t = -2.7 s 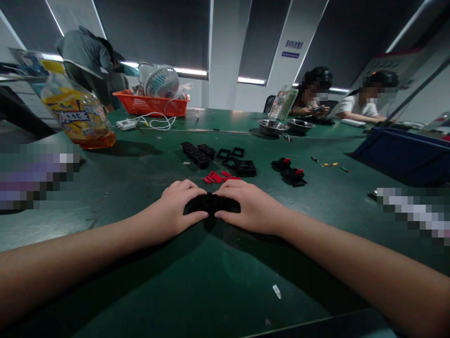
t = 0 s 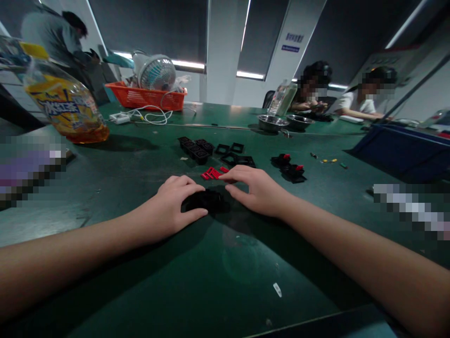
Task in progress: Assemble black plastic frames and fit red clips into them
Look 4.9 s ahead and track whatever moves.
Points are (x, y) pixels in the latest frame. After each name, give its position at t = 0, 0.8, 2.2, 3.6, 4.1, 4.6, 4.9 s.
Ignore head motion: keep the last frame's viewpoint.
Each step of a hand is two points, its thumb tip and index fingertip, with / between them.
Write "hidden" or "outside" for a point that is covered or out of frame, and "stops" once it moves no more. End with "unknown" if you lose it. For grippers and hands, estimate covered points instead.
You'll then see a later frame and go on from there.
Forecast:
right hand: (228, 189)/(217, 182) (233, 181)/(224, 180) (231, 184)/(223, 183) (234, 188)/(229, 190) (229, 185)/(224, 185) stops

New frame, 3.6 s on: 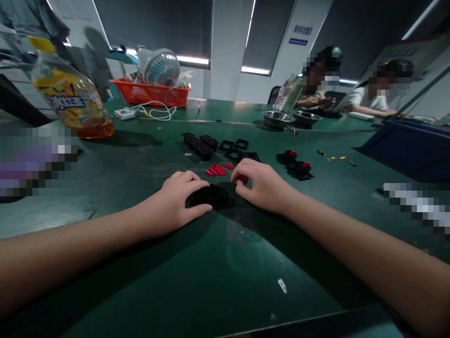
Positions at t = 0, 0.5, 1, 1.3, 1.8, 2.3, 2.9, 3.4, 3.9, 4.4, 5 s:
right hand: (238, 184)/(233, 186) (234, 181)/(229, 181) (234, 179)/(227, 181) (234, 178)/(227, 181) (234, 179)/(226, 181) (233, 180)/(226, 182) (234, 181)/(226, 182) (233, 180)/(226, 182) (232, 180)/(224, 182) stops

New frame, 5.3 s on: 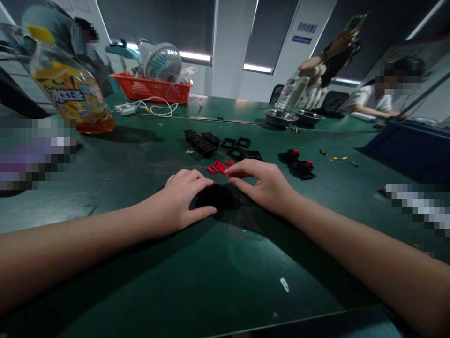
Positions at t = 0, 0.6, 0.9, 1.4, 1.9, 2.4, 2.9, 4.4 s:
small red clip: (229, 176) (229, 178) (230, 174) (221, 189) (220, 188) (220, 186) (219, 188) (214, 188)
right hand: (232, 179)/(225, 176) (232, 182)/(224, 180) (231, 179)/(226, 175) (223, 190)/(217, 186) (223, 189)/(216, 186) (223, 190)/(216, 187) (223, 190)/(218, 189) (221, 191)/(215, 191)

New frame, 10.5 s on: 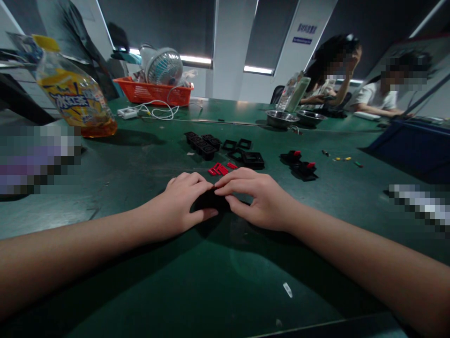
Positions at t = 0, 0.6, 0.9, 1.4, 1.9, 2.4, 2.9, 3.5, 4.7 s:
black plastic frame assembly: (214, 200) (214, 199) (214, 199) (215, 199) (215, 200) (219, 202) (233, 204) (265, 202) (317, 186)
right hand: (227, 198)/(216, 200) (228, 198)/(216, 198) (228, 199)/(216, 199) (226, 200)/(216, 199) (226, 203)/(218, 200) (230, 203)/(224, 203) (248, 208)/(247, 208) (274, 207)/(271, 206) (321, 183)/(324, 184)

